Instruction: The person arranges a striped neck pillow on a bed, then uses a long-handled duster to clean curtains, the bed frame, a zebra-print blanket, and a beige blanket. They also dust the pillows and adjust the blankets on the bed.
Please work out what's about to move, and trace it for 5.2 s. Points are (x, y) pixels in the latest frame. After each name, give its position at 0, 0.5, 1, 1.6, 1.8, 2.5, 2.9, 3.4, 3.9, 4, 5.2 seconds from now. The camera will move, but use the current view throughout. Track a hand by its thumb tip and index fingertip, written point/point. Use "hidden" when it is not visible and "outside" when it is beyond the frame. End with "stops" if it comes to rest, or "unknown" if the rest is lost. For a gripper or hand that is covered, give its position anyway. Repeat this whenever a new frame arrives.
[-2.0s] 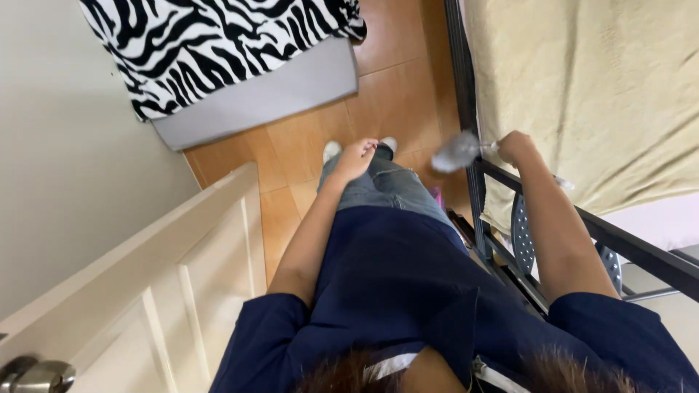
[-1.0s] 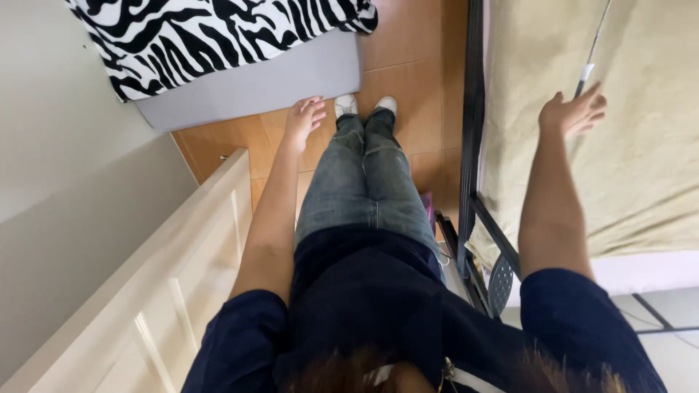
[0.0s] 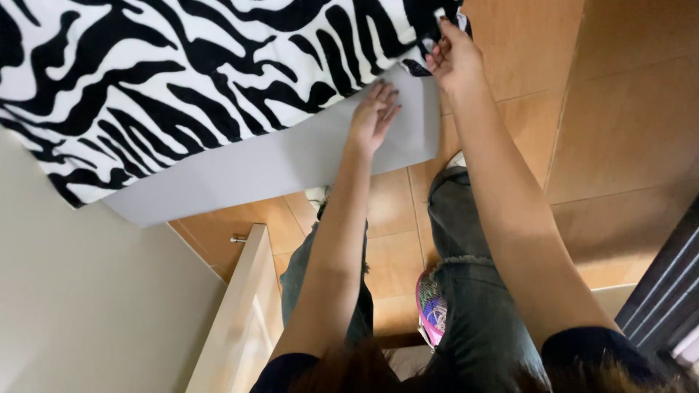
zebra-print blanket: (202, 76) (216, 62) (210, 47) (212, 39) (210, 44) (226, 76) (216, 99) (223, 109) (181, 94) (172, 85) outside
left hand: (387, 99)/(384, 80) (402, 73)/(399, 78) (401, 68)/(377, 50) (350, 81)/(345, 83) (335, 73)/(337, 60) (350, 145)/(355, 139) (325, 132)/(339, 130) (323, 153)/(330, 149) (129, 130)/(146, 109) (78, 166)/(97, 146) (164, 236)/(173, 229)
right hand: (447, 20)/(445, 30) (429, 28)/(430, 36) (448, 37)/(450, 22) (439, 75)/(449, 57) (476, 52)/(453, 63) (513, 83)/(501, 76) (459, 78)/(440, 83) (376, 97)/(370, 96) (384, 109)/(377, 105) (382, 110)/(375, 105) (373, 203)/(371, 202)

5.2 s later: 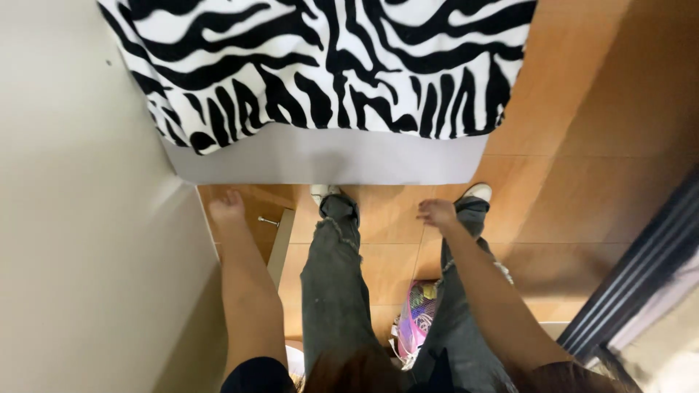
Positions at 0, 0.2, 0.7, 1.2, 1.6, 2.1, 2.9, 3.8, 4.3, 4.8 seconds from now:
zebra-print blanket: (322, 66) (322, 66) (322, 66) (322, 66) (322, 66) (322, 66) (322, 66) outside outside outside
left hand: (214, 195)/(219, 191) (245, 213)/(253, 203) (335, 184)/(342, 169) (514, 84)/(463, 104) outside outside outside outside outside outside
right hand: (425, 204)/(421, 203) (414, 221)/(410, 218) (647, 88)/(621, 91) outside unknown

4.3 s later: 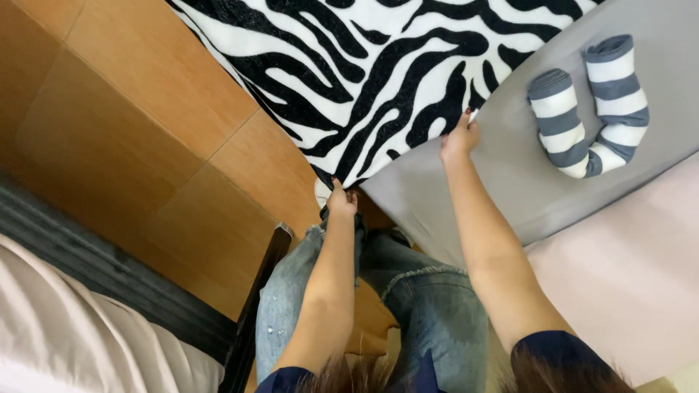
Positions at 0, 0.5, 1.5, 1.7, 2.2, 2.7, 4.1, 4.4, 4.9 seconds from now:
zebra-print blanket: (371, 71) (372, 74) outside stops
left hand: (333, 176)/(343, 183) (343, 175)/(344, 174) (280, 258)/(260, 239) (242, 305)/(219, 274) (138, 321)/(102, 307) outside outside outside outside
right hand: (469, 106)/(461, 113) (459, 120)/(449, 119) (459, 248)/(451, 240) (428, 268)/(407, 262) (277, 313)/(256, 315) outside/(0, 194) outside outside outside

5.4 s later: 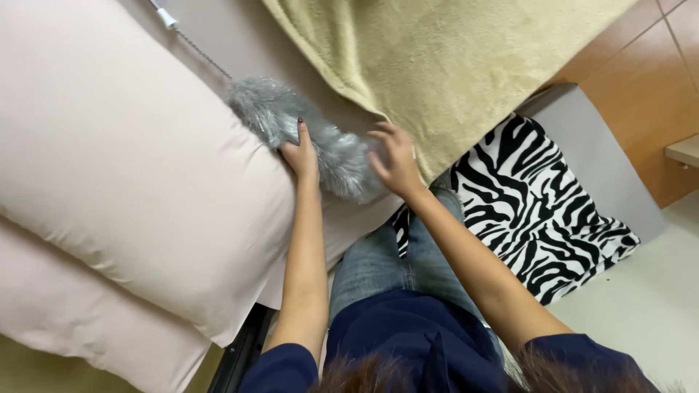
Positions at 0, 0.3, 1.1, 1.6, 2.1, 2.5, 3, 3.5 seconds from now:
gray fluffy long-handled duster: (297, 133) (285, 118) (304, 134) stops
beige fleece blanket: (437, 66) (436, 57) (473, 18) (482, 9) (492, 20) (482, 37) (452, 29) outside
left hand: (302, 122)/(284, 128) (347, 114)/(305, 107) (384, 120)/(376, 127) (404, 177)/(402, 183) (419, 195)/(407, 191) (417, 197)/(409, 198) (411, 211)/(397, 203) (460, 140)/(437, 136)
right hand: (374, 152)/(376, 131) (468, 114)/(481, 126) (462, 148)/(462, 148) (482, 134)/(483, 129) (522, 100)/(506, 101) (517, 98)/(512, 100) (517, 107)/(517, 105) (599, 24)/(599, 22)

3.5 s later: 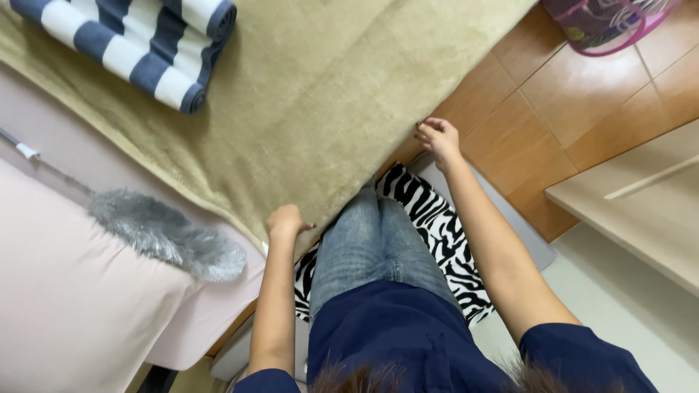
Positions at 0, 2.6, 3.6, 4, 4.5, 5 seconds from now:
beige fleece blanket: (311, 98) (342, 46) stops
left hand: (313, 227)/(296, 222) outside outside (422, 149)/(399, 114) (248, 203)/(224, 220) (258, 254)/(237, 262)
right hand: (422, 127)/(425, 123) outside outside (432, 25)/outside (430, 97)/(418, 66) (434, 99)/(422, 64)

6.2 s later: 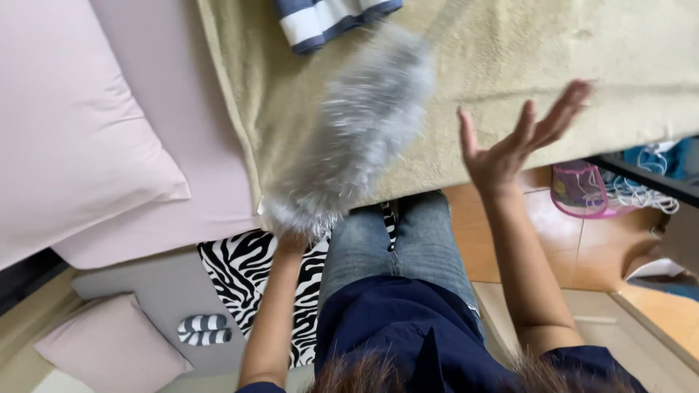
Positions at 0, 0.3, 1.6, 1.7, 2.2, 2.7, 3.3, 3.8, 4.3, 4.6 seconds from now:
gray fluffy long-handled duster: (358, 126) (349, 165) (649, 45) (542, 15) outside outside outside outside outside outside
left hand: (296, 185)/(293, 185) (281, 150)/(277, 139) (387, 112)/(360, 82) (405, 105)/(380, 71) (475, 106)/(413, 61) (470, 105)/(407, 60) (466, 103)/(402, 59) (466, 102)/(403, 59) (465, 96)/(403, 54) (463, 98)/(402, 51)
right hand: (468, 116)/(535, 100) (489, 192)/(494, 192) (610, 111)/(595, 103) (570, 115)/(563, 104) (646, 69)/(637, 60) (695, 21)/(687, 14) outside outside (543, 7)/outside (638, 67)/(635, 62)

